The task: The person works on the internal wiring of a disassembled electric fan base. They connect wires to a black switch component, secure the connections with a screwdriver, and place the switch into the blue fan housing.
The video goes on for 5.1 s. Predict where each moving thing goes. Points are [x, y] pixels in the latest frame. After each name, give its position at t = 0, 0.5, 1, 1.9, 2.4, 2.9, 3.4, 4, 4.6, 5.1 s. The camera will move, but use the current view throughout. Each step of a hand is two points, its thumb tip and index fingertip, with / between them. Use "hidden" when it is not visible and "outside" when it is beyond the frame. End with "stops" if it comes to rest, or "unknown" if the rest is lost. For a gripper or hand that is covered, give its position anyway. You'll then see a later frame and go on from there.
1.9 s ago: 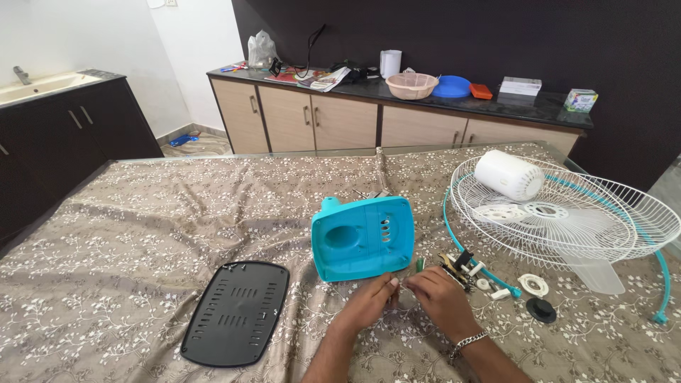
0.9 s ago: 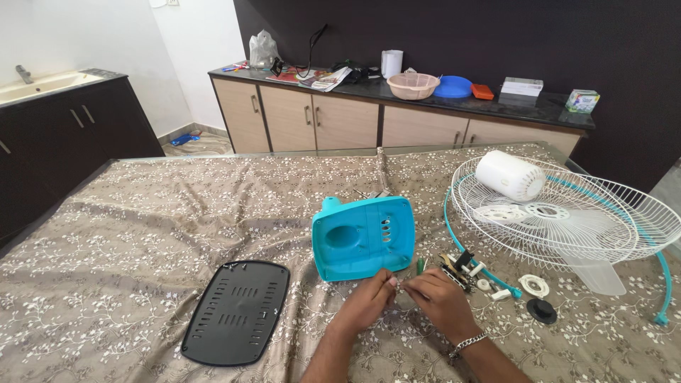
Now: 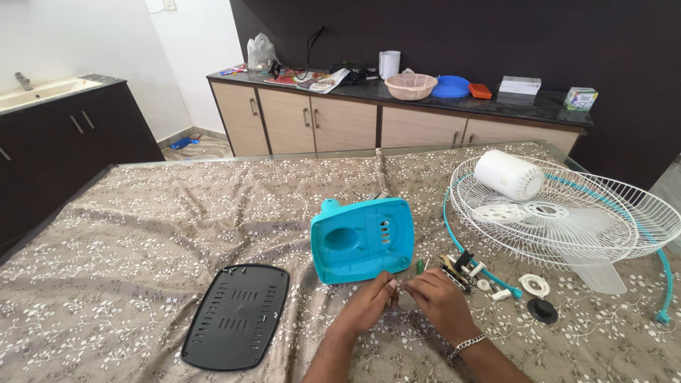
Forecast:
white capacitor with wires: [400, 288] [399, 286] [401, 287] [401, 287] [401, 289] [400, 286] [422, 311] [397, 290] stops
left hand: [393, 282]/[394, 292] [393, 283]/[390, 279] [394, 281]/[395, 294] [394, 278]/[397, 289] [393, 283]/[394, 279] [391, 279]/[394, 289] [394, 283]/[392, 279] [395, 284]/[393, 291] [391, 279]/[395, 287] [396, 285]/[394, 285]

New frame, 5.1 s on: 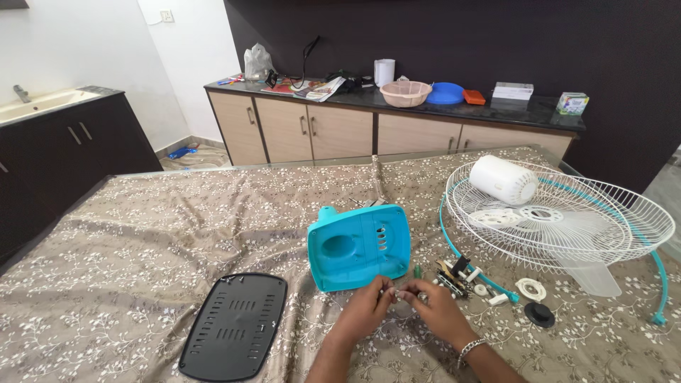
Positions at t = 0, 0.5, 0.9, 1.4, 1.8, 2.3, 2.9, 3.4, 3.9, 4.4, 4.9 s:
white capacitor with wires: [399, 295] [449, 280] [413, 302] [386, 287] [383, 285] [383, 283] [396, 285] [421, 270] [423, 281] [425, 284] [430, 284]
black switch with white buttons: [451, 286] [451, 286] [451, 286] [444, 287] [445, 283] [439, 275] [393, 312] [389, 303] [395, 290] [395, 280] [401, 287]
left hand: [393, 290]/[391, 289] [392, 286]/[387, 274] [410, 318]/[404, 297] [394, 290]/[389, 279] [392, 288]/[387, 278] [390, 284]/[384, 275] [386, 280]/[388, 275] [408, 327]/[392, 272] [398, 312]/[390, 272] [393, 305]/[386, 259] [390, 286]/[390, 285]
right hand: [403, 297]/[405, 297] [464, 253]/[459, 244] [416, 293]/[411, 271] [442, 278]/[455, 274] [435, 287]/[451, 283] [446, 273]/[450, 275] [400, 301]/[402, 267] [418, 280]/[419, 264] [410, 284]/[413, 287] [405, 294]/[408, 281] [409, 288]/[412, 282]

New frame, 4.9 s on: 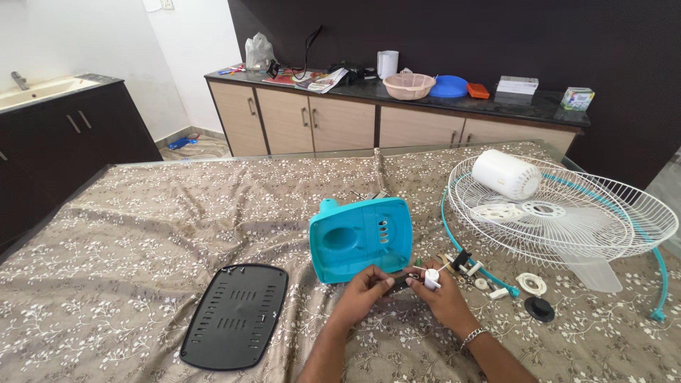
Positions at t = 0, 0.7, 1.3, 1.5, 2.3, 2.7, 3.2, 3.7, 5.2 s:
white capacitor with wires: [432, 279] [440, 275] [423, 281] [429, 282] [430, 299] [429, 299] [426, 296] [432, 300] [418, 307]
black switch with white buttons: [402, 281] [370, 264] [373, 263] [376, 267] [377, 268] [383, 273] [387, 273] [401, 283] [407, 272]
green-handled screwdriver: [420, 269] [420, 269] [429, 261] [437, 261] stops
left hand: [392, 280]/[392, 278] [375, 266]/[372, 245] [381, 269]/[370, 247] [384, 272]/[374, 250] [380, 267]/[376, 250] [385, 274]/[381, 256] [386, 275]/[376, 251] [401, 292]/[388, 259] [401, 291]/[406, 280]
right hand: [411, 282]/[414, 277] [427, 267]/[425, 263] [410, 278]/[407, 283] [412, 272]/[409, 277] [415, 273]/[411, 273] [416, 272]/[410, 270] [405, 284]/[405, 272] [414, 278]/[410, 277] [417, 281]/[407, 269]

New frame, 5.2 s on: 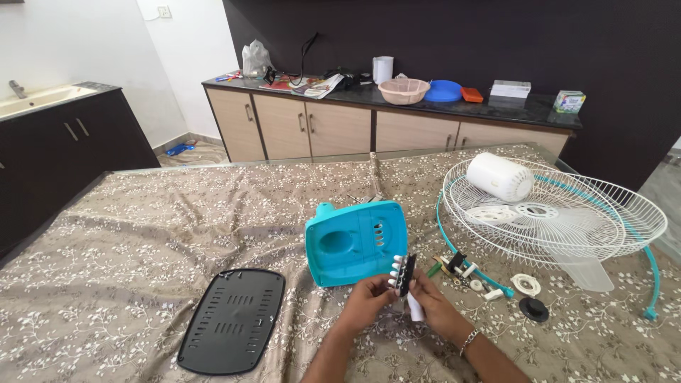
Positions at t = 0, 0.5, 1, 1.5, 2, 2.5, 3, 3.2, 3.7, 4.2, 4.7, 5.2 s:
white capacitor with wires: [415, 309] [404, 309] [408, 299] [372, 282] [381, 278] [379, 281] [381, 285] stops
black switch with white buttons: [403, 274] [394, 285] [420, 260] [423, 255] [423, 266] [411, 276] [410, 280] [410, 280] [413, 278] [409, 280] stops
left hand: [398, 293]/[402, 282] [392, 290]/[396, 286] [413, 315]/[405, 284] [379, 284]/[366, 261] [388, 282]/[390, 277] [389, 284]/[393, 276] [396, 287]/[399, 278] stops
right hand: [413, 283]/[404, 271] [406, 290]/[398, 265] [427, 273]/[417, 257] [434, 262]/[422, 260] [437, 264]/[421, 258] [412, 277]/[409, 261] [417, 275]/[407, 268] [417, 275]/[413, 268] [415, 275]/[413, 259] [414, 275]/[409, 264] stops

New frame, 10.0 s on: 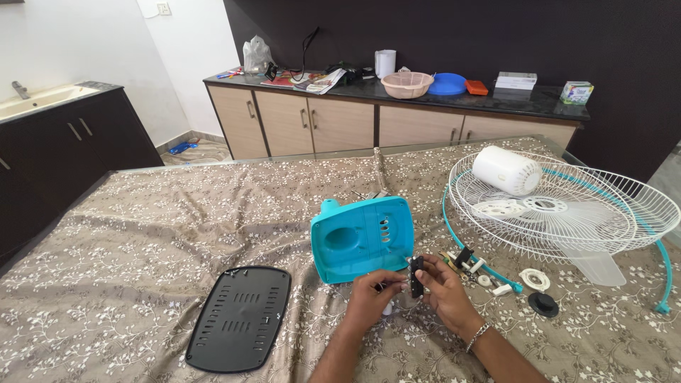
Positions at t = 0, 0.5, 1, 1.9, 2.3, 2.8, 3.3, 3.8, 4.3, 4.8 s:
white capacitor with wires: [387, 307] [387, 307] [384, 289] [383, 289] [387, 307] [387, 307] [383, 287] stops
left hand: [404, 287]/[403, 277] [404, 284]/[405, 279] [404, 283]/[404, 282] [403, 282]/[405, 283] [403, 279]/[401, 277] [405, 283]/[406, 279] [404, 284]/[406, 280] [405, 287]/[403, 286] [406, 289]/[404, 285] [404, 288]/[389, 264]

